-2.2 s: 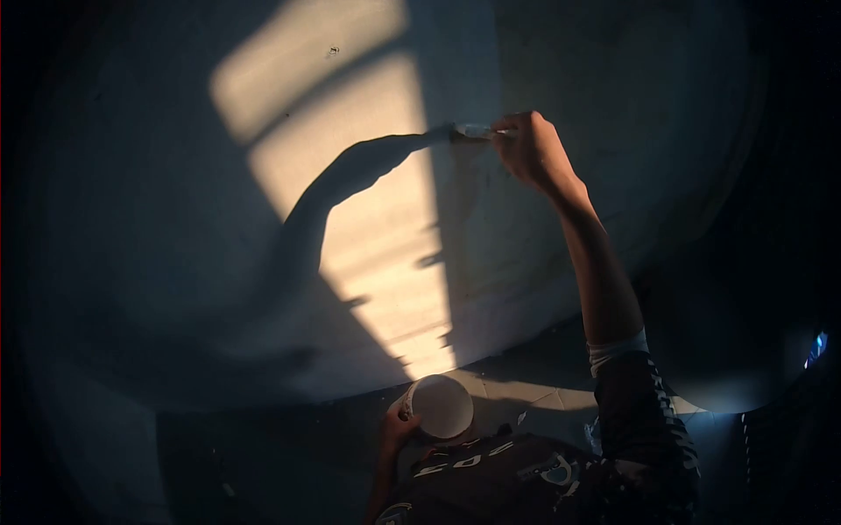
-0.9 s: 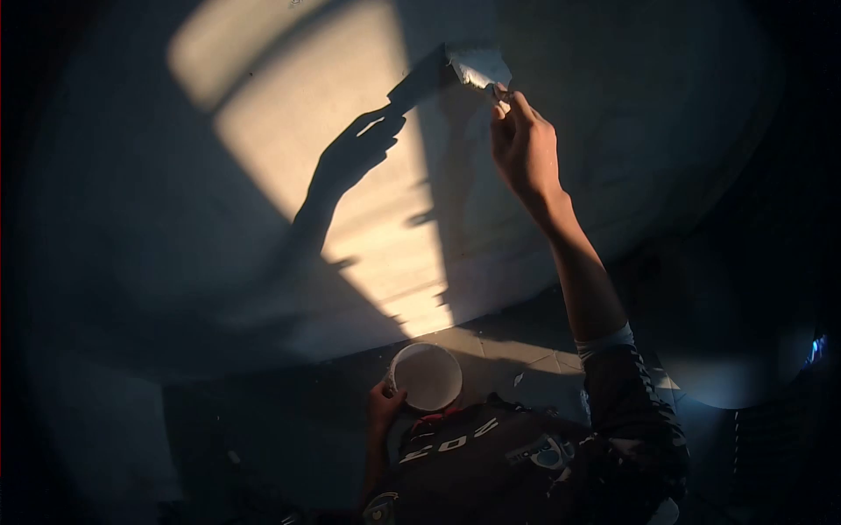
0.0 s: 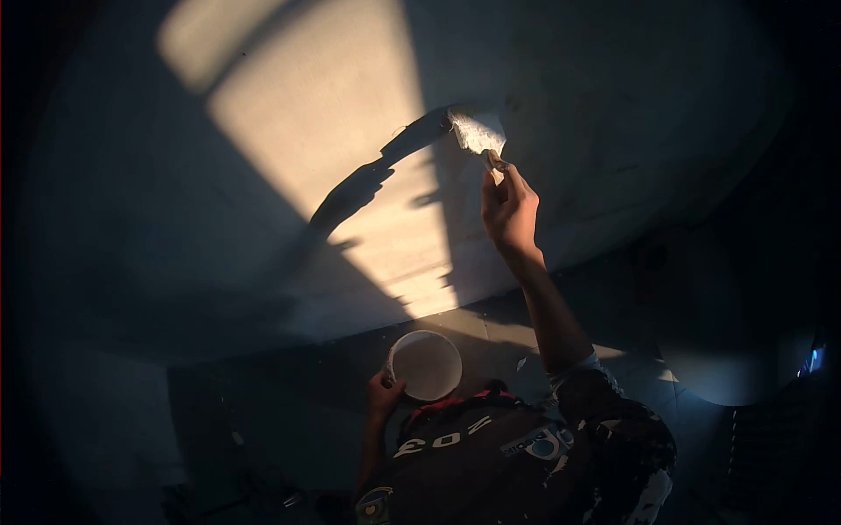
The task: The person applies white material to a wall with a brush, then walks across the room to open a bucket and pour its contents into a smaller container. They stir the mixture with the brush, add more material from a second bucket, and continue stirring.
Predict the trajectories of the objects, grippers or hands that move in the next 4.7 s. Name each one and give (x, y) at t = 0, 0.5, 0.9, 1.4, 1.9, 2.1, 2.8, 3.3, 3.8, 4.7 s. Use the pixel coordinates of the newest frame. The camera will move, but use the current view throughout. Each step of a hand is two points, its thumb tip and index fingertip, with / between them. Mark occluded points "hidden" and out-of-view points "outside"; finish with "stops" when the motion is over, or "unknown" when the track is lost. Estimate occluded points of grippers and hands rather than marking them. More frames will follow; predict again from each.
wide paintbrush: (486, 144) (477, 254) (485, 184) (475, 204) (493, 262) (489, 286) (441, 320) (418, 355) (394, 352) (401, 356)
small white paint bucket: (424, 365) (416, 376) (414, 372) (415, 372) (423, 369) (425, 368) (421, 363) (413, 361) (398, 361) (389, 364)
left hand: (403, 378)/(393, 379) (396, 391)/(384, 392) (390, 388)/(383, 387) (395, 388)/(384, 388) (403, 382)/(391, 386) (406, 381)/(395, 385) (399, 377)/(390, 379) (391, 371)/(383, 373) (374, 370)/(366, 372) (364, 370)/(359, 373)
right hand: (490, 177)/(491, 160) (478, 262)/(480, 255) (487, 200)/(491, 188) (477, 225)/(478, 214) (500, 281)/(503, 267) (498, 305)/(501, 291) (465, 326)/(459, 309) (430, 364)/(430, 365) (402, 358)/(393, 350) (406, 367)/(411, 367)

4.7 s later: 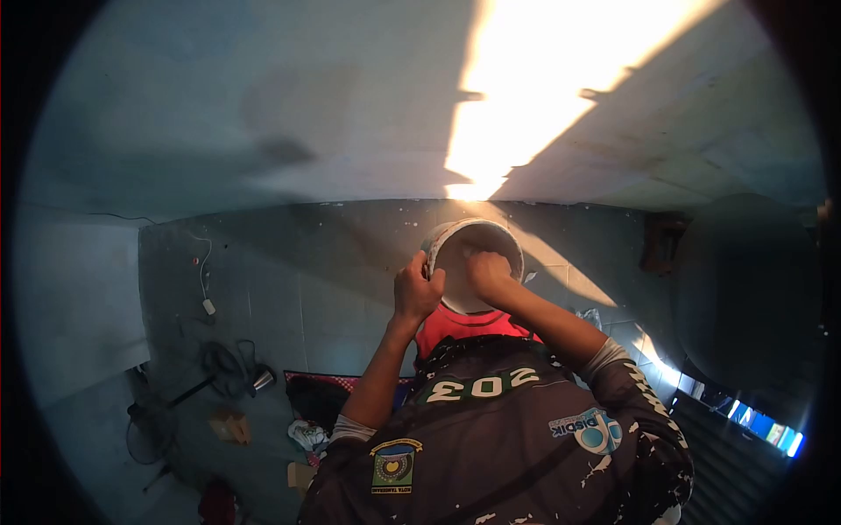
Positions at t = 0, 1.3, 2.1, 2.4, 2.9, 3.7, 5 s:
wide paintbrush: (469, 252) (477, 254) (531, 257) (506, 237) (508, 248) (574, 261) (594, 150)
small white paint bucket: (473, 265) (477, 262) (518, 254) (523, 253) (527, 257) (518, 250) (497, 249)
left hand: (438, 266)/(427, 268) (446, 257)/(436, 255) (488, 247)/(474, 246) (497, 245)/(484, 241) (501, 247)/(489, 244) (488, 245)/(475, 244) (468, 250)/(453, 253)
right hand: (475, 267)/(477, 268) (497, 263)/(497, 262) (552, 270)/(548, 258) (513, 258)/(510, 256) (507, 267)/(508, 266) (597, 278)/(580, 275) (595, 161)/(587, 170)

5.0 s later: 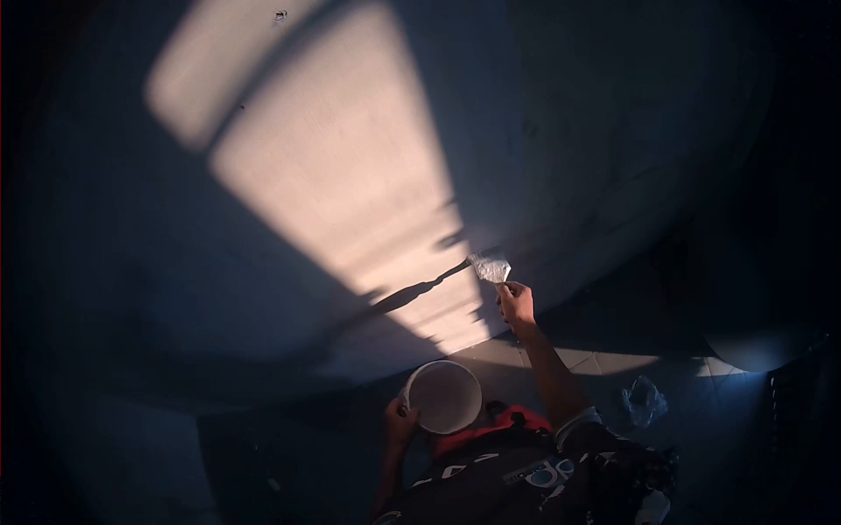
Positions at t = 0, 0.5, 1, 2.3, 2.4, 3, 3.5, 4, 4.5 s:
wide paintbrush: (495, 273) (497, 198) (499, 300) (503, 268) (504, 253) (491, 312) (480, 308) (487, 335) (470, 403)
small white paint bucket: (442, 396) (445, 393) (447, 393) (441, 407) (444, 408) (473, 391) (484, 377) (484, 381) (462, 405)
left hand: (415, 405)/(404, 410) (418, 403)/(409, 405) (419, 400)/(410, 405) (416, 420)/(408, 423) (420, 420)/(413, 423) (458, 399)/(457, 398) (475, 386)/(473, 384) (469, 387)/(466, 385) (443, 408)/(441, 408)
right hand: (500, 282)/(498, 294) (510, 217)/(499, 225) (500, 305)/(499, 313) (505, 273)/(503, 284) (509, 263)/(504, 270) (494, 316)/(494, 323) (486, 312)/(487, 317) (500, 341)/(498, 342) (488, 400)/(478, 397)

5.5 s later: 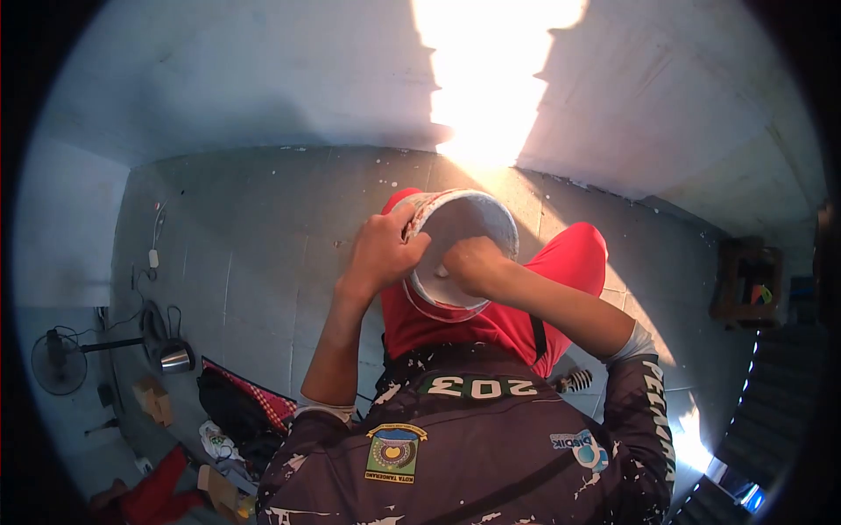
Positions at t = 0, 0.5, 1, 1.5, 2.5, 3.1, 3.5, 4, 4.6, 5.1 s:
wide paintbrush: (444, 270) (474, 245) (489, 248) (664, 60) hidden (589, 62) hidden (596, 105) (601, 125) (605, 140)
small white paint bucket: (459, 251) (446, 243) (447, 243) (452, 245) (448, 244) (437, 244) (434, 242) (435, 241) (432, 241) (426, 243)
left hand: (418, 228)/(410, 222) (406, 219)/(396, 216) (403, 219)/(394, 217) (408, 219)/(396, 220) (405, 221)/(394, 220) (393, 222)/(382, 222) (387, 222)/(378, 224) (387, 226)/(378, 226) (386, 225)/(377, 228) (380, 229)/(368, 232)
right hand: (460, 269)/(461, 270) (511, 242)/(506, 245) (521, 264)/(504, 270) (691, 116)/(661, 102) unknown

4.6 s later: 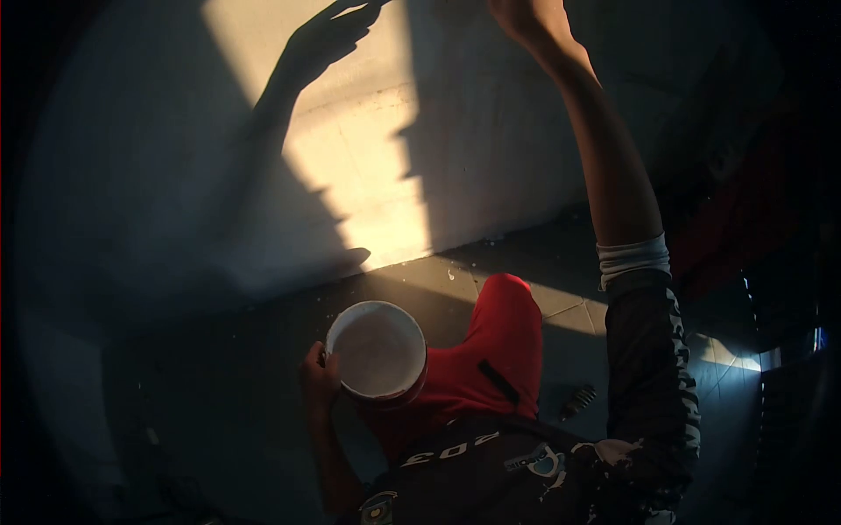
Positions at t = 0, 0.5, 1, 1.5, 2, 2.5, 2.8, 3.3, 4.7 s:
wide paintbrush: (469, 187) (480, 197) (489, 78) (468, 163) (484, 16) (444, 122) (436, 187) outside (381, 200)
right hand: outside (485, 201)/(483, 204) (507, 83)/(497, 91) (479, 175)/(478, 183) (502, 11)/(506, 16) (456, 137)/(442, 145) (443, 186)/(441, 189) outside/(399, 11) (389, 192)/(378, 195)

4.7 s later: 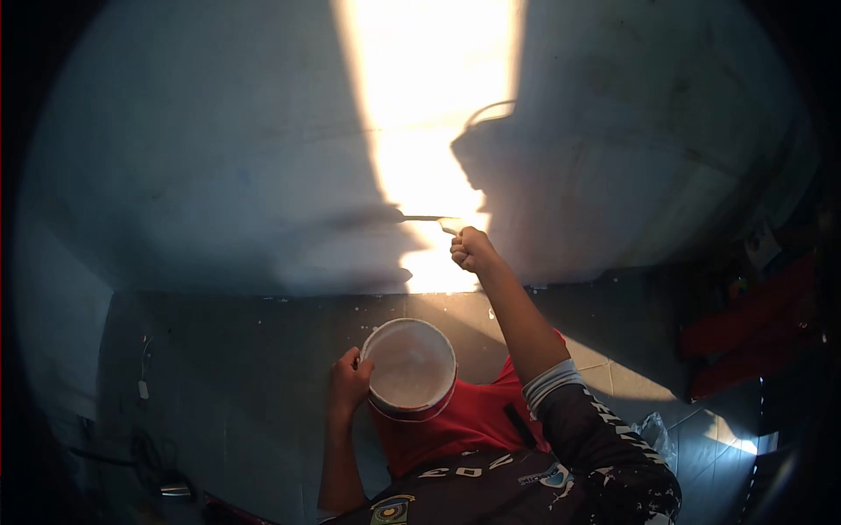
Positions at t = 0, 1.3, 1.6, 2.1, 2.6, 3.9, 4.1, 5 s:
wide paintbrush: (452, 227) (477, 249) (530, 283) (491, 307) (516, 300) (608, 160) (572, 202) (563, 202)
small white paint bucket: (409, 366) (409, 368) (405, 374) (387, 399) (388, 398) (422, 372) (434, 368) (434, 370)
left hand: (367, 359)/(361, 364) (370, 358)/(362, 358) (366, 367)/(359, 371) (351, 395)/(350, 392) (353, 396)/(351, 392) (386, 370)/(379, 372) (397, 366)/(386, 370) (398, 370)/(387, 371)
right hand: (461, 222)/(449, 222) (504, 253)/(501, 270) (542, 286)/(542, 297) (496, 308)/(496, 315) (521, 304)/(523, 311) (614, 179)/(606, 193) (576, 212)/(574, 227) (573, 208)/(570, 222)

